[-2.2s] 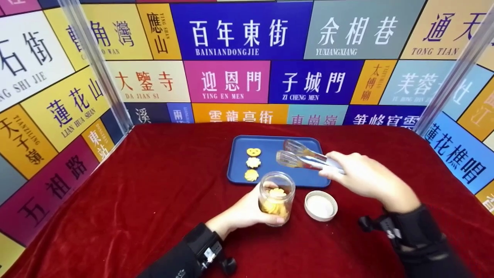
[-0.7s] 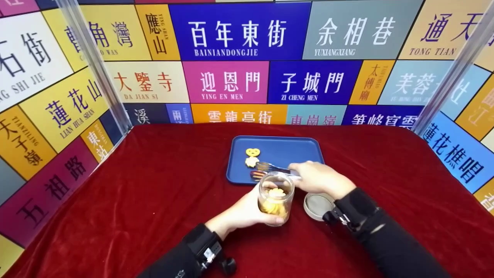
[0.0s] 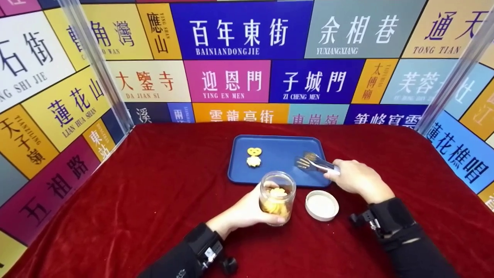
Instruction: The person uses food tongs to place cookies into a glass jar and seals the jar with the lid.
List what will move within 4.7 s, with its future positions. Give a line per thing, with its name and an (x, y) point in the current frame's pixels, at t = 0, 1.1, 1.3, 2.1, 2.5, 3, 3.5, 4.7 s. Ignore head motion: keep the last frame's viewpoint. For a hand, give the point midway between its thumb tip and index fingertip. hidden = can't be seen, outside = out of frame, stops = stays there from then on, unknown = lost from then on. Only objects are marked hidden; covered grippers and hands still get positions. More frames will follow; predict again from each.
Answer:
metal tongs with white handles: (326, 168) (338, 146) (339, 146) (325, 165) (321, 171) (321, 175) (321, 175) (308, 167)
round yellow cookie: (305, 162) (307, 135) (305, 134) (285, 162) (281, 168) (278, 173) (276, 193) hidden
right hand: (332, 171) (343, 147) (342, 148) (332, 167) (327, 175) (326, 178) (327, 178) (314, 169)

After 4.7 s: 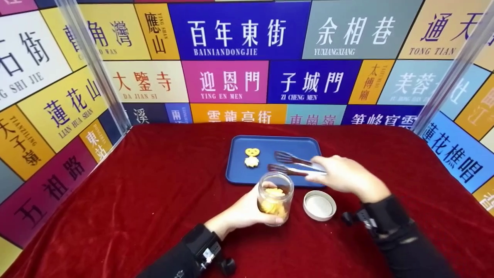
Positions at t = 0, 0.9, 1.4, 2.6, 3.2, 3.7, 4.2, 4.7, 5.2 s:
metal tongs with white handles: (306, 168) (275, 162) (275, 163) (311, 155) (325, 146) (325, 151) (324, 160) (322, 169) (324, 168)
pale flower-shaped cookie: (252, 162) (252, 162) (252, 160) (282, 148) (288, 141) (282, 144) (279, 156) (277, 167) (279, 166)
right hand: (312, 169) (284, 161) (282, 165) (312, 156) (330, 149) (330, 153) (329, 162) (328, 171) (329, 173)

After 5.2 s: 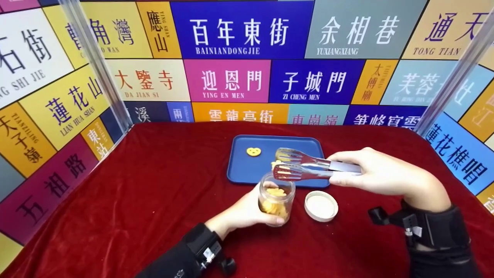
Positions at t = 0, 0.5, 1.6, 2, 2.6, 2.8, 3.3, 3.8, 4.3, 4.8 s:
metal tongs with white handles: (326, 168) (326, 167) (310, 163) (288, 155) (275, 154) (272, 155) (281, 158) (303, 164) (316, 167) (335, 155)
pale flower-shaped cookie: (280, 166) (277, 189) stops
yellow pretzel-shaped cookie: (254, 151) (254, 151) (254, 151) (254, 151) (254, 151) (252, 152) (260, 154) (280, 159) (293, 162) (308, 146)
right hand: (331, 174) (331, 172) (316, 168) (297, 158) (283, 157) (280, 157) (287, 157) (306, 163) (322, 170) (338, 158)

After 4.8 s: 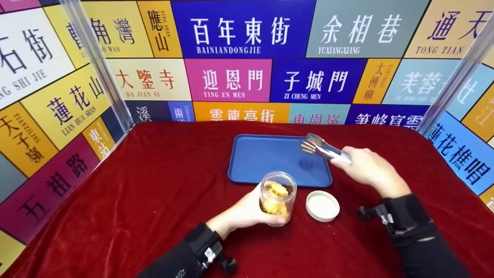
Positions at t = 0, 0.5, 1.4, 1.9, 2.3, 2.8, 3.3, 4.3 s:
metal tongs with white handles: (337, 154) (342, 143) (328, 157) (318, 177) (319, 178) (319, 178) (321, 176) (362, 145)
yellow pretzel-shaped cookie: (310, 145) (311, 132) (287, 153) (278, 178) (279, 179) (279, 180) (281, 191) (281, 191)
right hand: (340, 158) (347, 146) (335, 162) (327, 181) (326, 182) (327, 183) (330, 182) (364, 149)

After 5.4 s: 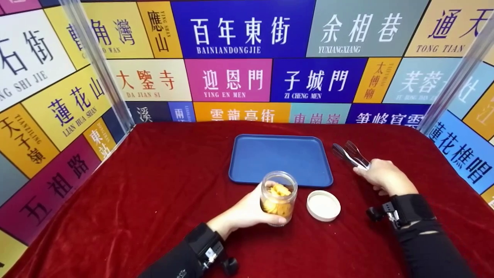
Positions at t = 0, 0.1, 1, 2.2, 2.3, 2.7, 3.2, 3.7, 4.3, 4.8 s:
round white jar lid: (323, 206) (323, 206) (323, 206) (323, 206) (323, 206) (321, 205) (320, 194) (318, 185) (316, 184) (315, 181)
right hand: (365, 171) (366, 172) (367, 174) (321, 196) (321, 203) (321, 208) (320, 194) (316, 183) (314, 181) (311, 179)

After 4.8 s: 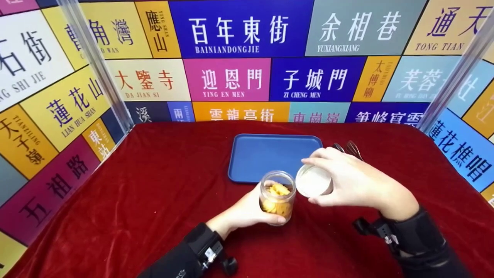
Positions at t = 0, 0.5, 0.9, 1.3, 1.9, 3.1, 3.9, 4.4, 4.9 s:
round white jar lid: (314, 180) (306, 171) (294, 169) (280, 180) stops
right hand: (310, 178) (303, 169) (292, 168) (279, 179) (275, 180) (285, 175) (284, 181) (285, 176) (282, 180)

